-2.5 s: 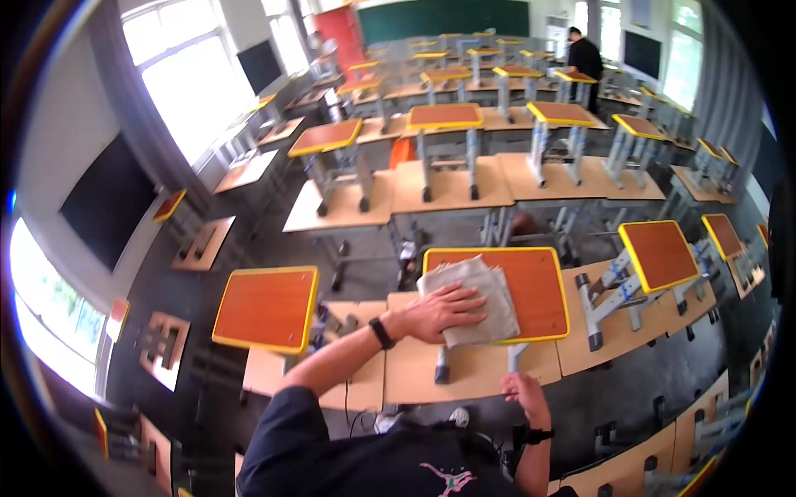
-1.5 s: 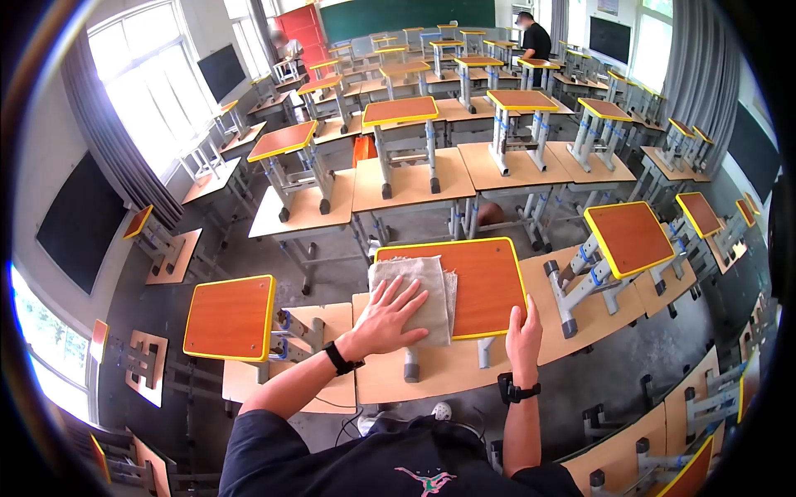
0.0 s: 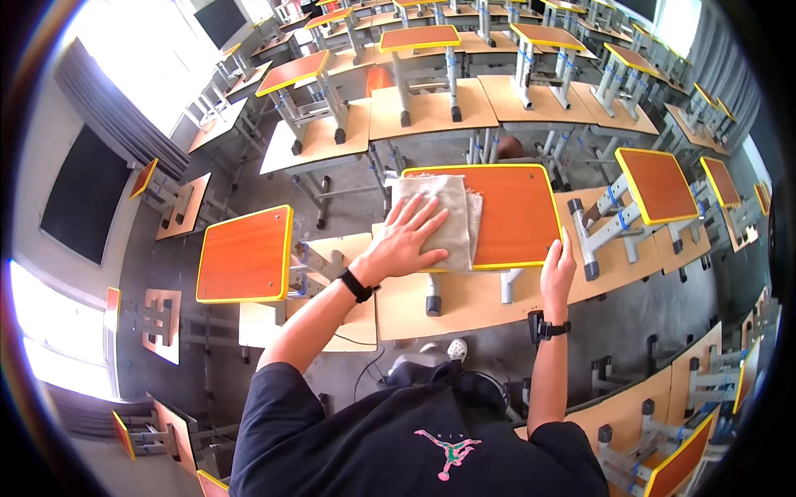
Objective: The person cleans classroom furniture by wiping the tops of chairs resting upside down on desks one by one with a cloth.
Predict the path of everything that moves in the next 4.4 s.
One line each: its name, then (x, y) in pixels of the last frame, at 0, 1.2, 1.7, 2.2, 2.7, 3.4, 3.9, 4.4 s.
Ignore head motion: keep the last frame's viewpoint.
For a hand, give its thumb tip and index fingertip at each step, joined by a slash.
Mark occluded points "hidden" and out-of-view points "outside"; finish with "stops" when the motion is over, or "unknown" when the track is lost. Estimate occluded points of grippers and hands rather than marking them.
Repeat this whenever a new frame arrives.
light grey cloth: (435, 222) (441, 234) (458, 228) (548, 226) (539, 226) (425, 220) (472, 197) (533, 206)
left hand: (450, 256)/(452, 212) (449, 269)/(451, 218) (468, 271)/(477, 216) (561, 272)/(566, 228) (561, 268)/(573, 228) (430, 258)/(446, 206) (484, 227)/(489, 178) (562, 231)/(551, 185)
right hand: (558, 245)/(563, 231) (566, 248)/(566, 243) (558, 258)/(557, 245) (569, 264)/(556, 246) (559, 261)/(564, 249) (555, 245)/(558, 234) (538, 259)/(552, 236) (533, 259)/(540, 240)

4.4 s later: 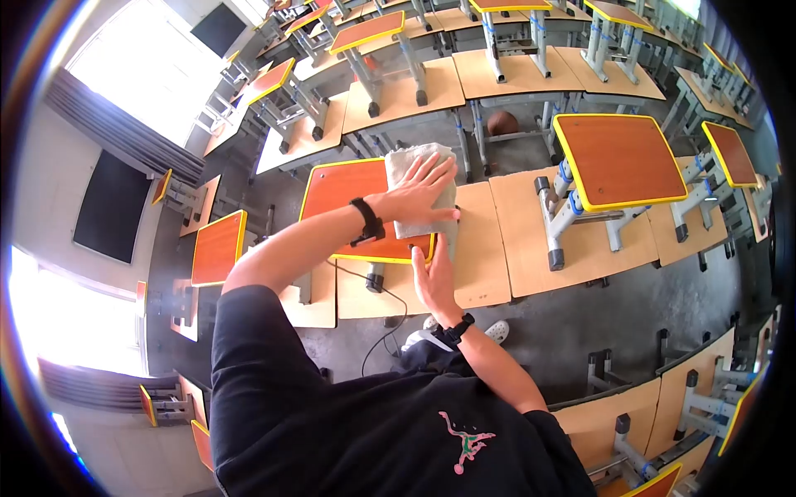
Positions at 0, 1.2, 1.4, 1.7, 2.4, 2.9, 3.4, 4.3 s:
light grey cloth: (422, 194) (320, 239) (321, 237) (331, 239) (401, 208) (405, 213) stops
left hand: (456, 219)/(452, 167) (342, 258)/(321, 225) (345, 258)/(323, 227) (361, 262)/(336, 229) (456, 223)/(416, 183) (449, 234)/(423, 193) (448, 234)/(429, 191) (435, 262)/(441, 242)
right hand: (415, 249)/(437, 228) (425, 244)/(442, 221) (425, 244)/(442, 220) (429, 249)/(442, 222) (523, 265)/(503, 264) (590, 277)/(570, 280) (623, 294)/(611, 299) (562, 289)/(559, 289)

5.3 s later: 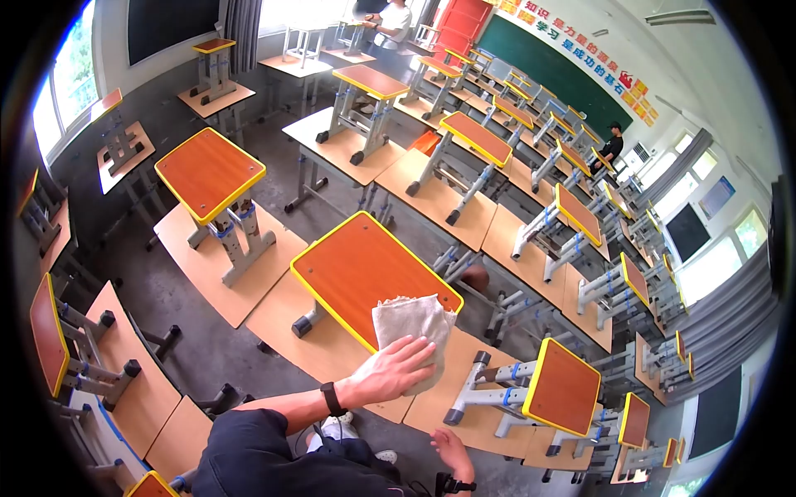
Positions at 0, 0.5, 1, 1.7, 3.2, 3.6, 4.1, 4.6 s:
light grey cloth: (412, 335) (421, 339) (498, 414) (520, 478) (533, 473) (517, 472) (537, 460) (556, 434)
left hand: (410, 383)/(433, 365) (423, 376)/(439, 354) (493, 418)/(483, 411) (526, 468)/(527, 456) (536, 488)/(536, 479) (520, 480)/(527, 476) (529, 469)/(528, 467) (540, 433)/(544, 421)
right hand: (436, 434)/(434, 430) (446, 443)/(445, 437) (483, 454)/(495, 432) (532, 473)/(534, 462) (553, 463)/(546, 456) (536, 454)/(522, 450) (547, 452)/(546, 447) (581, 429)/(578, 430)

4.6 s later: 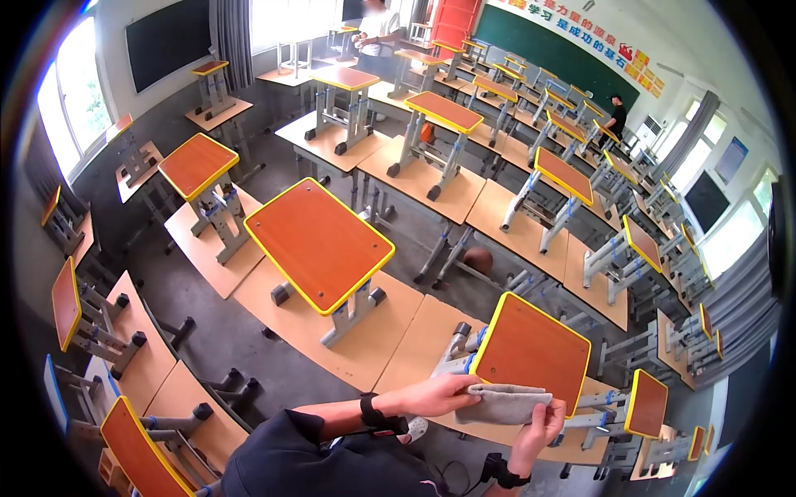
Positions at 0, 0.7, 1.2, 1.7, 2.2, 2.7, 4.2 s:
light grey cloth: (504, 404) (546, 401) (522, 339) (510, 339) (522, 349) (519, 345) (492, 354)
left hand: (478, 398)/(490, 386) (526, 390)/(533, 376) (509, 329)/(509, 294) (511, 358)/(515, 319) (524, 356)/(534, 313) (529, 362)/(540, 321) (500, 373)/(515, 328)
right hand: (543, 403)/(542, 404) (584, 394)/(591, 378) (565, 336)/(581, 321) (572, 386)/(584, 373) (570, 386)/(581, 372) (579, 390)/(579, 376) (595, 388)/(579, 371)

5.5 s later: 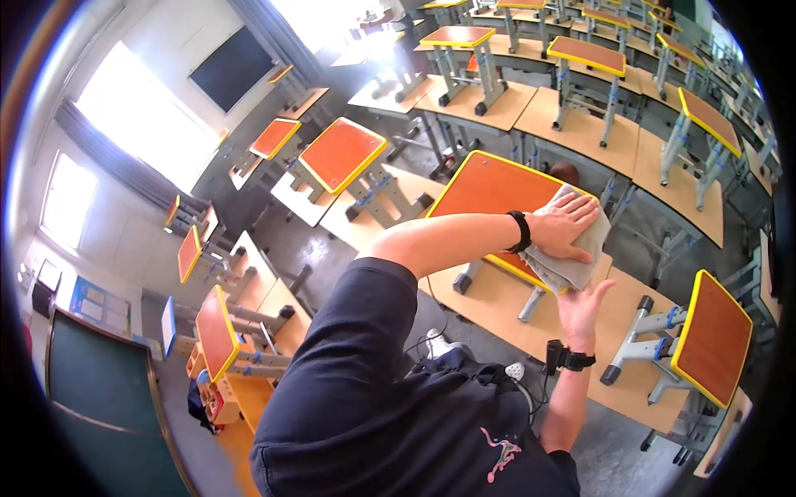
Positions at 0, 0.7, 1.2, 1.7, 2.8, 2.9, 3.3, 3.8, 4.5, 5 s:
light grey cloth: (566, 240) (488, 190) (469, 208) (457, 218) (567, 275) (556, 274) (577, 267) (497, 198) (486, 227) (551, 308)
left hand: (589, 265)/(600, 210) (504, 200)/(508, 156) (473, 222)/(480, 175) (452, 269)/(467, 211) (546, 286)/(562, 245) (514, 243)/(521, 207) (470, 222)/(480, 212) (475, 256)/(478, 215) (489, 245)/(494, 231) (477, 238)/(478, 228)
right hand: (620, 280)/(580, 253) (566, 269)/(594, 257) (582, 277)/(606, 270) (582, 298)/(606, 289) (580, 285)/(606, 282) (563, 280)/(596, 270) (562, 242)/(606, 232) (474, 178)/(515, 164) (456, 260)/(477, 211) (557, 321)/(564, 300)

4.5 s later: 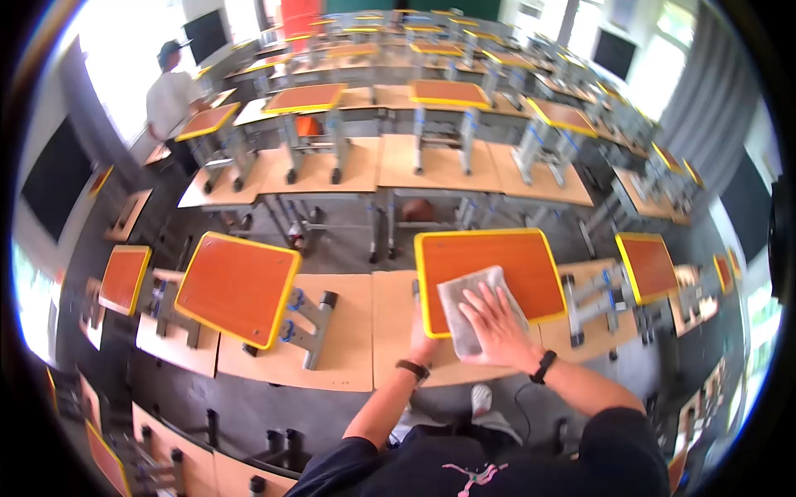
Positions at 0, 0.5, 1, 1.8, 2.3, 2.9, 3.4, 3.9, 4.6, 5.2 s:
light grey cloth: (480, 311) (557, 334) (644, 341) (640, 274) (634, 272) (625, 263) (637, 275) (641, 279) (667, 275) (638, 258)
left hand: (447, 320)/(443, 305) (419, 319)/(413, 309) (428, 349)/(412, 348) (544, 355)/(537, 352) (611, 340)/(599, 321) (597, 364)/(588, 354) (643, 317)/(646, 302) (648, 294)/(639, 261) (670, 291)/(666, 258) (641, 264)/(635, 232)
right hand: (463, 355)/(465, 301) (567, 339)/(560, 323) (654, 352)/(643, 338) (631, 287)/(635, 261) (628, 289)/(628, 258) (619, 277)/(618, 249) (630, 296)/(632, 267) (677, 269)/(673, 262) (670, 271)/(652, 271) (658, 272)/(646, 276)

